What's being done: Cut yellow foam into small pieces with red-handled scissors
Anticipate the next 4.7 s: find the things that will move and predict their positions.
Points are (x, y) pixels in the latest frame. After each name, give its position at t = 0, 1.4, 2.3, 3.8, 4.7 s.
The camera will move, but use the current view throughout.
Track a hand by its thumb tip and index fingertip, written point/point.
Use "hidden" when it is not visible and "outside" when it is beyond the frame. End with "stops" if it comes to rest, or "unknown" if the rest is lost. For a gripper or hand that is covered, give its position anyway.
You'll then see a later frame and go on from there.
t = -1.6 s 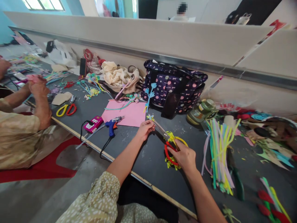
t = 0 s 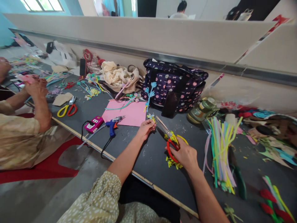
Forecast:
red and yellow handled scissors: (170, 136) (169, 138) (170, 137) (172, 136) (182, 134)
small yellow foam piece: (154, 121) (154, 120) (154, 120) (154, 121) (166, 134)
left hand: (156, 122)/(154, 123) (155, 120)/(154, 121) (154, 120)/(154, 121) (155, 122)/(155, 122) (165, 134)/(164, 134)
right hand: (169, 146)/(175, 139) (170, 146)/(175, 139) (170, 146)/(176, 140) (170, 146)/(176, 139) (180, 141)/(185, 137)

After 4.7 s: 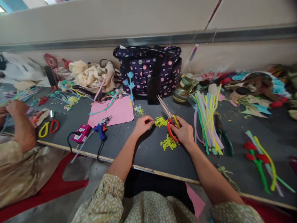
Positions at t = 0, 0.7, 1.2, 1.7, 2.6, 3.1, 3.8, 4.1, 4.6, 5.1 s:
red and yellow handled scissors: (170, 117) (173, 117) (170, 119) (161, 124) stops
small yellow foam piece: hidden (163, 142) (149, 118) (141, 112) stops
left hand: (154, 122)/(154, 123) (163, 145)/(163, 145) (149, 119)/(149, 117) (141, 113)/(140, 113) stops
right hand: (170, 125)/(174, 120) (172, 123)/(174, 119) (168, 127)/(172, 121) (163, 133)/(166, 125) stops

